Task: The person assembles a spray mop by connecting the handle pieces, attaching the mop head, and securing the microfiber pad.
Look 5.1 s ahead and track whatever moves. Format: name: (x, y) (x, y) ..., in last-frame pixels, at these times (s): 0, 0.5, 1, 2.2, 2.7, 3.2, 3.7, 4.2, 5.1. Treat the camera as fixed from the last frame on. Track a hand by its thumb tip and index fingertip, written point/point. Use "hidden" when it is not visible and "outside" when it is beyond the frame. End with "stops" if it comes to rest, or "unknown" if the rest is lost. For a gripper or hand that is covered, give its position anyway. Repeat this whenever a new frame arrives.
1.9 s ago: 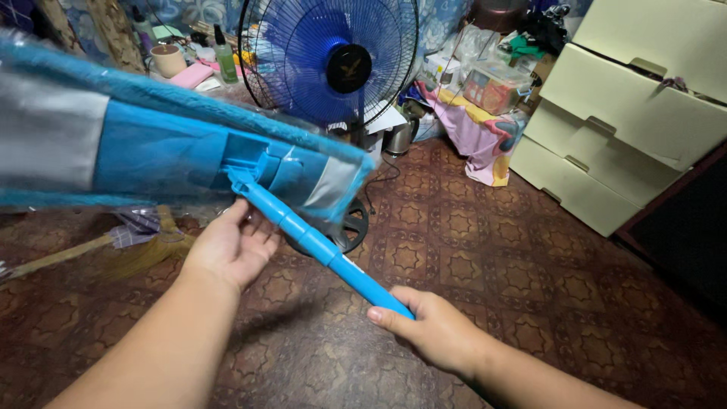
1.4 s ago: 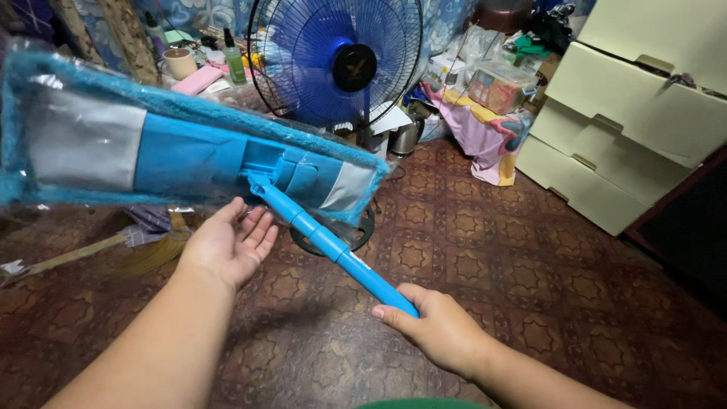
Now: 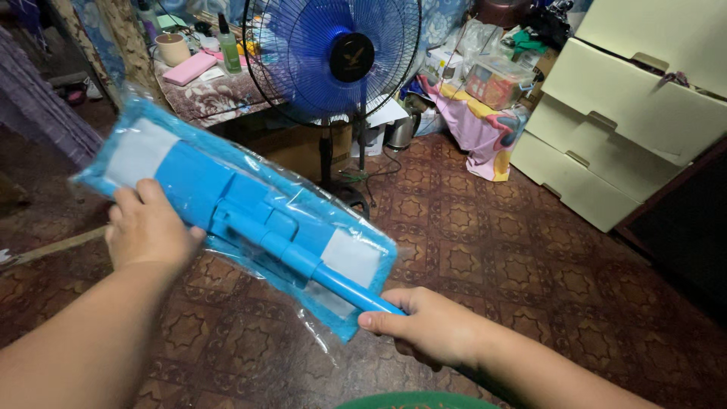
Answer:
blue flat mop: (233, 222) (228, 223) (259, 228) (282, 248) (281, 200) (316, 204) (276, 158) (269, 153) (288, 208)
blue and white microfiber pad: (136, 157) (100, 147) (121, 167) (86, 187) (138, 125) (235, 187) (197, 98) (175, 89) (200, 76)
clear plastic wrapper: (233, 222) (204, 204) (231, 218) (300, 265) (294, 283) (243, 280) (288, 234) (302, 238) (359, 226)
left hand: (199, 231)/(151, 192) (151, 211)/(115, 197) (83, 184)/(86, 171) (207, 187)/(203, 183) (202, 260)/(192, 246) (201, 233)/(220, 238) (241, 184)/(264, 188) (280, 201)/(278, 229) (280, 225)/(276, 188)
right hand: (362, 320)/(377, 335) (373, 325)/(391, 341) (422, 318)/(433, 333) (389, 313)/(389, 323) (381, 272)/(389, 304) (374, 248)/(371, 290) (356, 240)/(356, 263) (340, 227)/(352, 240) (349, 248)/(360, 283)

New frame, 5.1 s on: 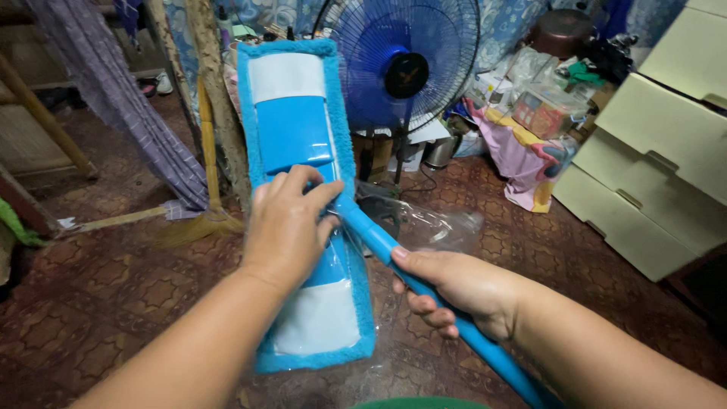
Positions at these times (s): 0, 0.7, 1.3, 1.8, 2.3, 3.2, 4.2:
blue flat mop: (344, 207) (324, 190) (301, 167) (317, 179) (323, 161) (393, 167) (418, 165)
blue and white microfiber pad: (286, 77) (286, 73) (286, 35) (246, 49) (200, 285) (349, 274) (404, 272)
clear plastic wrapper: (409, 233) (384, 222) (287, 296) (457, 202) (372, 286) (394, 269) (459, 250)
left hand: (334, 222)/(336, 186) (341, 223)/(339, 232) (340, 191)/(348, 219) (343, 204)/(344, 230) (357, 201)/(363, 233) (325, 213)/(333, 202) (390, 253)/(371, 270)
right hand: (396, 253)/(402, 289) (384, 252)/(391, 287) (381, 233)/(387, 273) (376, 251)/(390, 271) (381, 202)/(384, 259) (429, 202)/(433, 244) (439, 192)/(443, 217)

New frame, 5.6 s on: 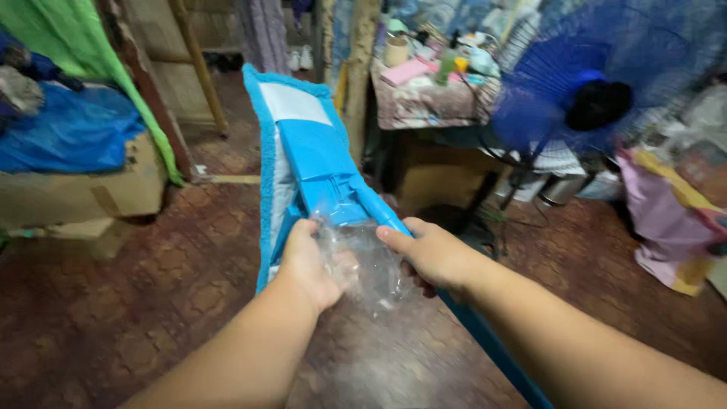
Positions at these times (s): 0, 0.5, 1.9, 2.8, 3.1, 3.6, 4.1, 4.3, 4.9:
blue flat mop: (354, 191) (300, 105) (280, 62) (304, 29) (328, 47) (343, 63) (324, 47) (351, 66) (365, 62)
blue and white microfiber pad: (275, 182) (239, 95) (247, 43) (276, 10) (304, 8) (313, 19) (334, 45) (339, 67) (336, 58)
clear plastic wrapper: (366, 264) (281, 188) (199, 52) (184, 66) stops
left hand: (322, 220)/(347, 219) (236, 169)/(254, 173) (208, 25)/(188, 20) (273, 36)/(292, 72) (285, 52)/(305, 84) (307, 95)/(315, 117) (313, 131)/(327, 115) (295, 144)/(311, 134) (284, 138)/(307, 134)
right hand: (383, 232)/(394, 250) (319, 140)/(331, 160) (290, 74)/(285, 91) (299, 54)/(293, 69) (300, 68)/(298, 84) (283, 74)/(282, 92) (301, 86)/(297, 105) (322, 104)/(321, 122) (320, 92)/(327, 101)

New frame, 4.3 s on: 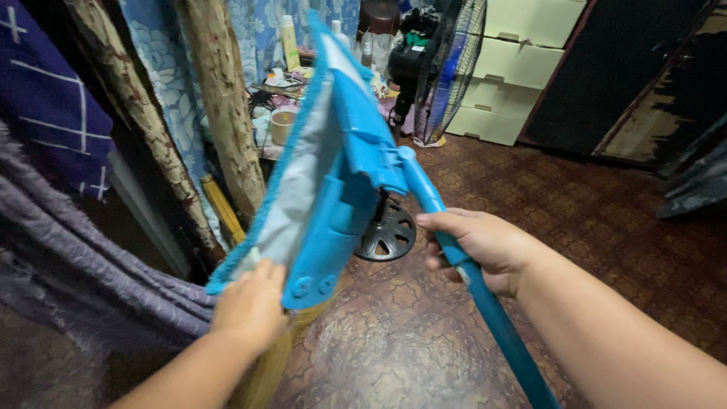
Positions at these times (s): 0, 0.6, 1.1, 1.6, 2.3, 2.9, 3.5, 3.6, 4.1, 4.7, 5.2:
blue flat mop: (389, 165) (400, 150) (394, 130) (385, 147) (361, 303) (377, 314) (386, 333) (381, 333) (358, 309) (369, 334) (380, 323)
blue and white microfiber pad: (290, 182) (321, 173) (314, 167) (310, 157) (307, 236) (240, 246) (255, 281) (261, 284) (283, 153) (305, 178) (309, 163)
left hand: (288, 305)/(281, 277) (359, 297)/(341, 272) (361, 300)/(328, 252) (292, 275)/(280, 252) (272, 281)/(265, 250) (275, 267)/(275, 243) (261, 263)/(271, 261) (270, 267)/(279, 266) (291, 200)/(297, 193) (293, 171)/(329, 185) (317, 168)/(342, 188)
right hand: (420, 218)/(424, 233) (425, 209)/(411, 213) (394, 210)/(369, 197) (383, 207)/(369, 193) (383, 322)/(377, 316) (342, 251)/(347, 248) (337, 257)/(337, 261) (330, 263)/(327, 269) (351, 225)/(341, 229) (354, 236)/(342, 240) (370, 223)/(354, 223)

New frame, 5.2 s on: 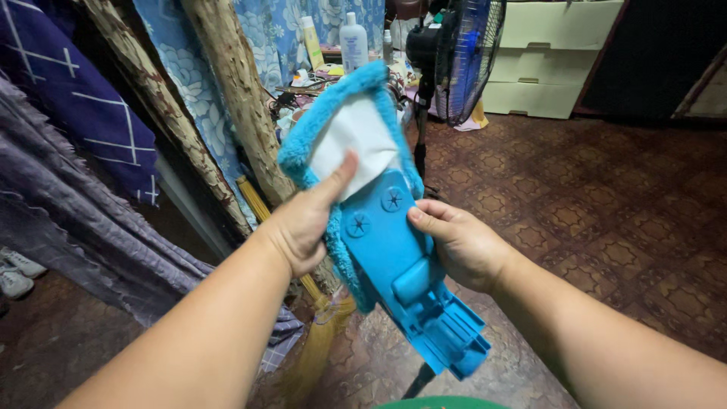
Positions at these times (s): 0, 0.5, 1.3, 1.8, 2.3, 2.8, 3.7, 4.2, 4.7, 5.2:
blue flat mop: (429, 307) (432, 309) (444, 297) (449, 289) (442, 296) (440, 299) (430, 290) (420, 304) (413, 300) (400, 280)
blue and white microfiber pad: (346, 153) (354, 155) (367, 167) (351, 179) (389, 149) (389, 160) (379, 165) (365, 171) (363, 177) (324, 168)
left hand: (352, 157)/(383, 176) (360, 174)/(362, 203) (363, 189)/(358, 190) (352, 189)/(360, 221) (390, 183)/(393, 198) (401, 197)/(405, 201) (389, 204)/(398, 214) (372, 211)/(386, 210) (363, 208)/(372, 205) (337, 195)/(346, 197)
right hand: (413, 208)/(398, 209) (413, 217)/(395, 217) (418, 210)/(408, 216) (441, 191)/(433, 195) (434, 195)/(422, 199) (439, 191)/(427, 197) (441, 224)/(431, 224) (415, 177)/(416, 176) (423, 198)/(426, 193) (424, 288)/(428, 285)

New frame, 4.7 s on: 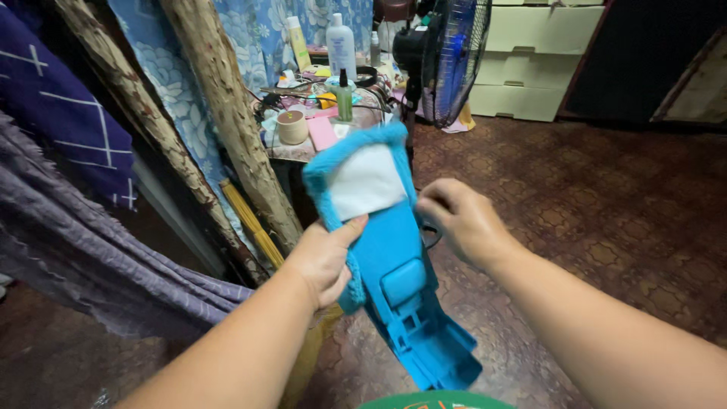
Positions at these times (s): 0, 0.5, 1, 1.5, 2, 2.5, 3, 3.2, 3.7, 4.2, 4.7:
blue flat mop: (411, 309) (397, 288) (413, 314) (400, 269) (410, 239) (403, 237) (417, 261) (420, 252) (416, 246) (416, 250) (350, 236)
blue and white microfiber pad: (363, 182) (323, 171) (443, 263) (341, 172) (325, 120) (318, 146) (343, 135) (340, 130) (320, 139) (323, 149) (237, 156)
left hand: (363, 213)/(371, 210) (336, 199)/(344, 201) (406, 261)/(421, 251) (386, 265)/(385, 261) (387, 213)/(395, 211) (378, 218)/(381, 219) (403, 248)/(402, 230) (402, 241)/(403, 225) (388, 230)/(394, 219) (388, 235)/(391, 227) (321, 214)/(324, 208)
right hand: (424, 205)/(427, 200) (421, 296)/(424, 292) (441, 255)/(427, 264) (416, 255)/(425, 228) (398, 206)/(388, 197) (393, 193)/(386, 198) (385, 199)/(377, 204) (378, 190)/(377, 196) (399, 175)/(396, 167) (362, 189)/(383, 177) (395, 269)/(406, 246)

